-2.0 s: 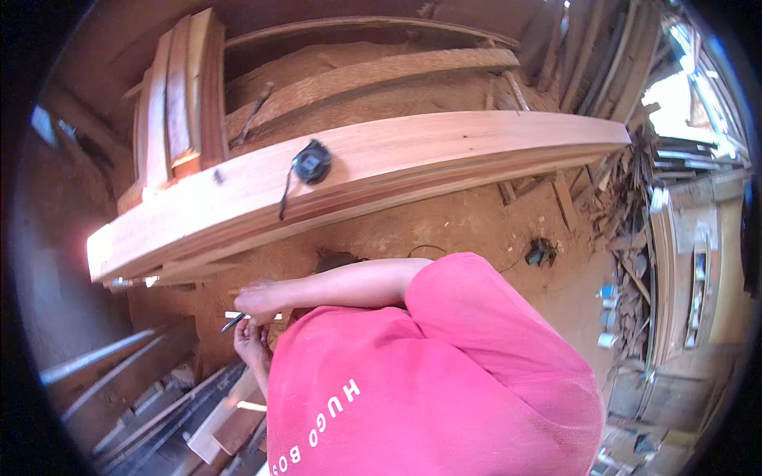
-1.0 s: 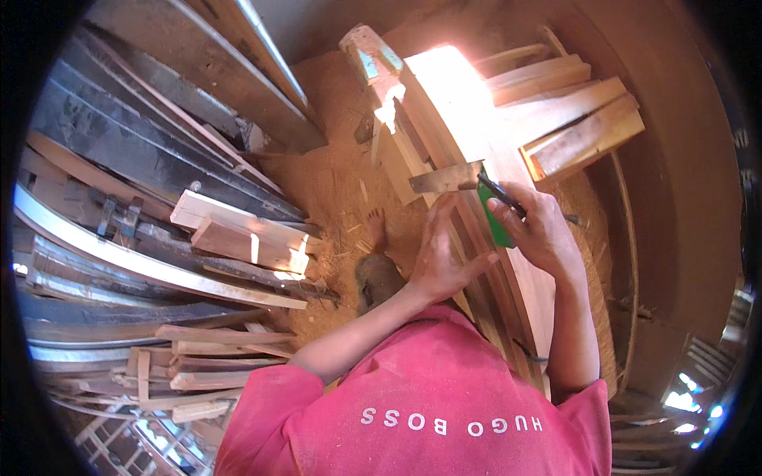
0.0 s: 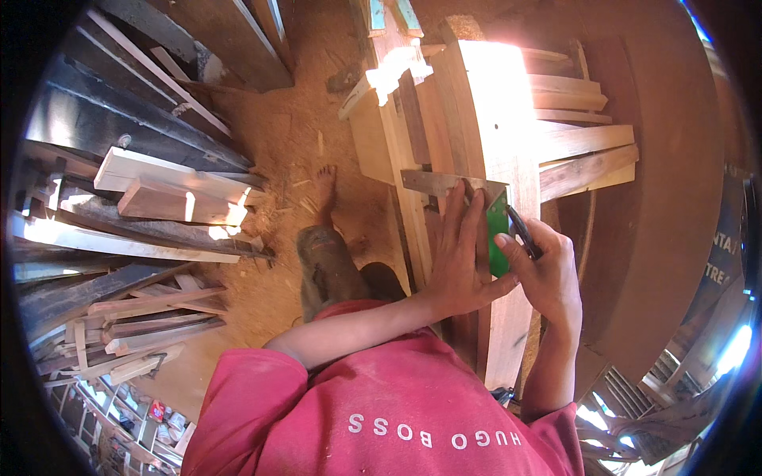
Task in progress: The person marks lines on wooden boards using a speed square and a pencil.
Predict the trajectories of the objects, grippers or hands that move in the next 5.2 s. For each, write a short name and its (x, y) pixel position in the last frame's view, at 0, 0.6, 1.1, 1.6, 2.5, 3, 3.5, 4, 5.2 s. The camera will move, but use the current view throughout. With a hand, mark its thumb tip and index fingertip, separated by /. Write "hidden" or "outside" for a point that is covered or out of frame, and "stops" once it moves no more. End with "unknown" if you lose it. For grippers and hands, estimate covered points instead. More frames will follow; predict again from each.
metal try square with green handle: (491, 194) (491, 193) (491, 193) (492, 193) (493, 192) (496, 190) (492, 193) (493, 211) (502, 217)
black pen: (523, 231) (525, 230) (526, 232) (522, 233) (523, 229) (586, 149) (384, 148) (391, 159) (432, 172)
right hand: (501, 240)/(508, 222) (503, 238)/(510, 224) (501, 240)/(507, 224) (500, 239)/(508, 225) (501, 235)/(509, 228) (556, 179)/(552, 169) (401, 158)/(412, 144) (414, 159)/(417, 154) (453, 173)/(457, 173)

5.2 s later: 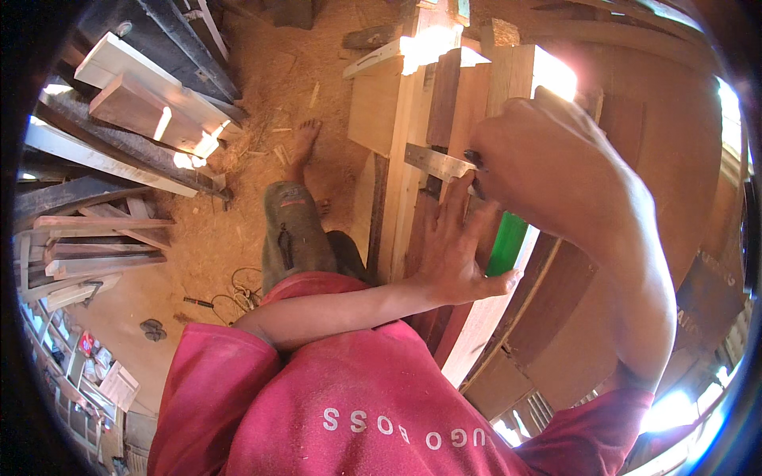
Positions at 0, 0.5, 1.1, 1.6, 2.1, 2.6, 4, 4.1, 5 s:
metal try square with green handle: (510, 226) (512, 222) (451, 171) (441, 169) (442, 169) (455, 172) (517, 195) stops
black pen: (474, 158) (486, 156) (385, 124) (385, 124) (386, 125) (382, 114) (555, 238) stops
right hand: (498, 167)/(498, 169) (488, 158)/(487, 149) (404, 129)/(403, 125) (403, 127)/(400, 125) (402, 127)/(398, 125) (398, 119)/(400, 111) (521, 230)/(523, 243) stops

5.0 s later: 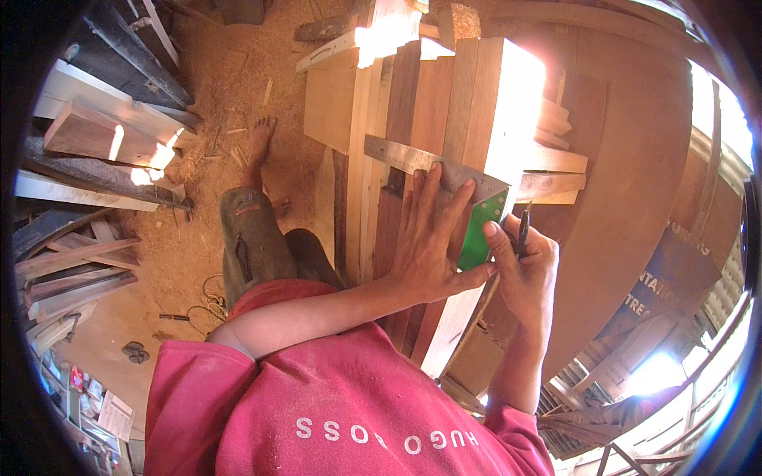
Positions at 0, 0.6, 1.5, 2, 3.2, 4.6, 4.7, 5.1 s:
metal try square with green handle: (483, 189) (483, 189) (411, 161) (398, 160) (398, 159) (414, 165) (414, 166) (470, 185)
black pen: (523, 231) (523, 230) (317, 99) (342, 119) (342, 120) (363, 136) (368, 139) (407, 146)
right hand: (489, 224)/(492, 242) (489, 226)/(490, 239) (342, 107)/(343, 97) (356, 114)/(352, 115) (355, 117)/(353, 115) (374, 127)/(374, 127) (380, 127)/(382, 128) (426, 138)/(428, 137)

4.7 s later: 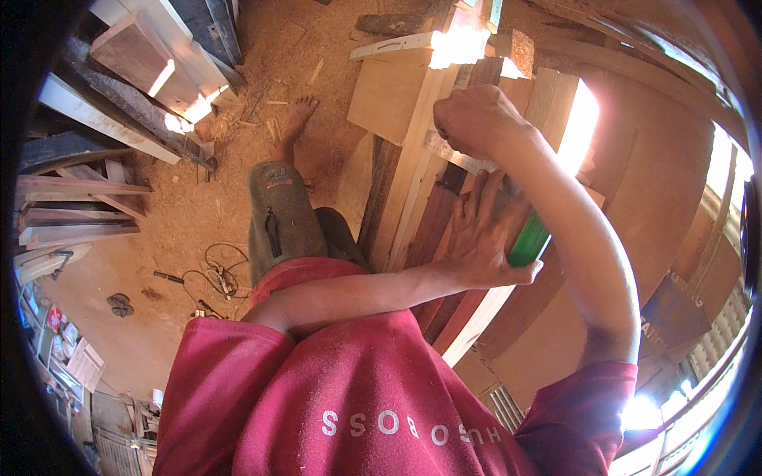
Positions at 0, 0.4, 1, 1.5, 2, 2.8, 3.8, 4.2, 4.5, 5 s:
metal try square with green handle: (480, 165) (524, 193) (529, 182) (527, 208) (550, 164) (554, 147) (551, 148) (524, 128) (499, 115) (493, 113)
black pen: (442, 132) (483, 146) (626, 189) (562, 257) (584, 216) (588, 205) (482, 89) (434, 55) (423, 65) (417, 72)
left hand: (533, 263)/(531, 185) (531, 263)/(529, 187) (527, 265)/(527, 188) (522, 281)/(517, 204) (548, 240)/(534, 160) (555, 224)/(538, 141) (549, 217)/(543, 138) (554, 218)/(549, 139) (557, 219)/(546, 140) (556, 219)/(542, 136)
right hand: (456, 124)/(456, 125) (502, 142)/(502, 142) (614, 207)/(614, 202) (534, 254)/(532, 244) (557, 208)/(553, 212) (564, 188)/(559, 187) (623, 85)/(615, 79) (458, 63)/(454, 63) (443, 73)/(439, 72) (423, 75)/(430, 77)

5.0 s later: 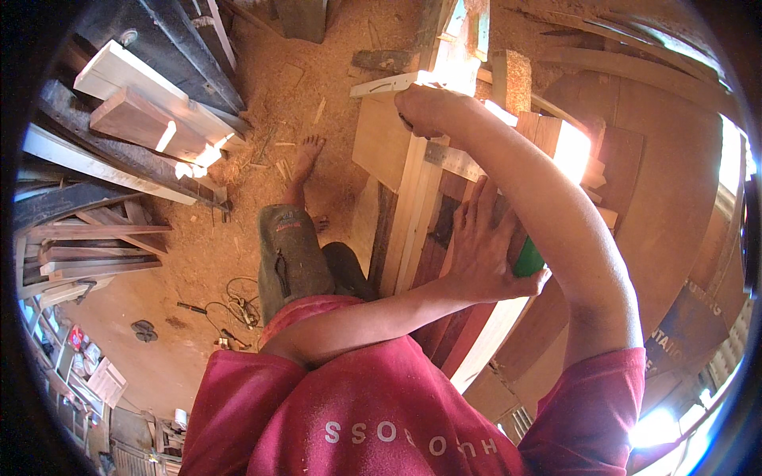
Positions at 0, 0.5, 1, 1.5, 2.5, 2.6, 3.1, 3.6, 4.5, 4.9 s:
metal try square with green handle: (474, 169) (476, 169) (465, 168) (502, 183) (536, 192) (537, 192) (544, 185) stops
black pen: (405, 120) (408, 124) hidden hidden (609, 201) (587, 240) (582, 248) stops
right hand: (411, 123)/(419, 124) (426, 126)/(420, 122) (418, 126)/(411, 119) (462, 132)/(455, 128) (596, 219)/(591, 209) (567, 239)/(564, 234) (551, 236)/(548, 234) (552, 234)/(547, 240) stops

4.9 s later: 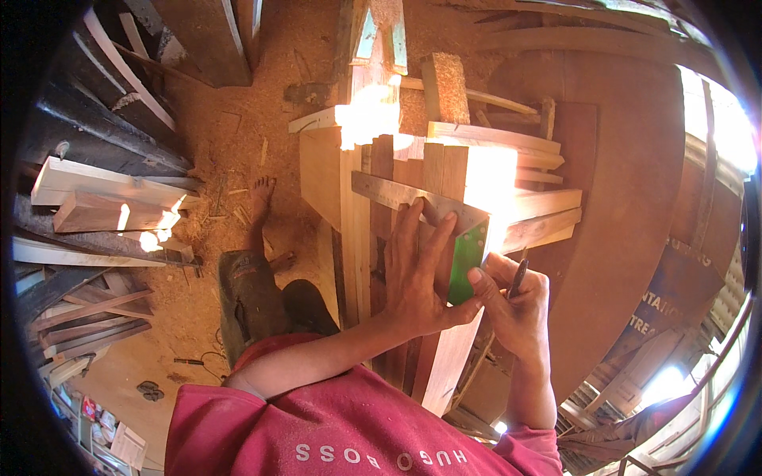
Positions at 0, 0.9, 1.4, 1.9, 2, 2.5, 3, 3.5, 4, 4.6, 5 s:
metal try square with green handle: (464, 217) (452, 210) (444, 205) (452, 207) (456, 208) (443, 210) (353, 237) (198, 234) (294, 323) (316, 401) (342, 434)
black pen: (518, 276) (328, 151) (338, 159) (342, 164) (352, 168) (436, 193) (624, 343) (342, 430) (186, 401) (234, 434) (244, 423)
left hand: (483, 294)/(448, 216) (479, 291)/(451, 212) (476, 289)/(456, 211) (480, 289)/(454, 212) (480, 290)/(454, 212) (480, 291)/(455, 213) (360, 281)/(343, 253) (210, 259)/(195, 238) (296, 329)/(284, 321) (323, 404)/(321, 396) (345, 435)/(341, 431)
right hand: (474, 273)/(472, 273) (337, 160)/(343, 150) (351, 165)/(350, 160) (361, 167)/(366, 160) (369, 170)/(374, 161) (449, 206)/(477, 192) (615, 347)/(604, 342) (334, 434)/(331, 429) (184, 396)/(178, 396) (240, 434)/(234, 429) (248, 424)/(244, 420)

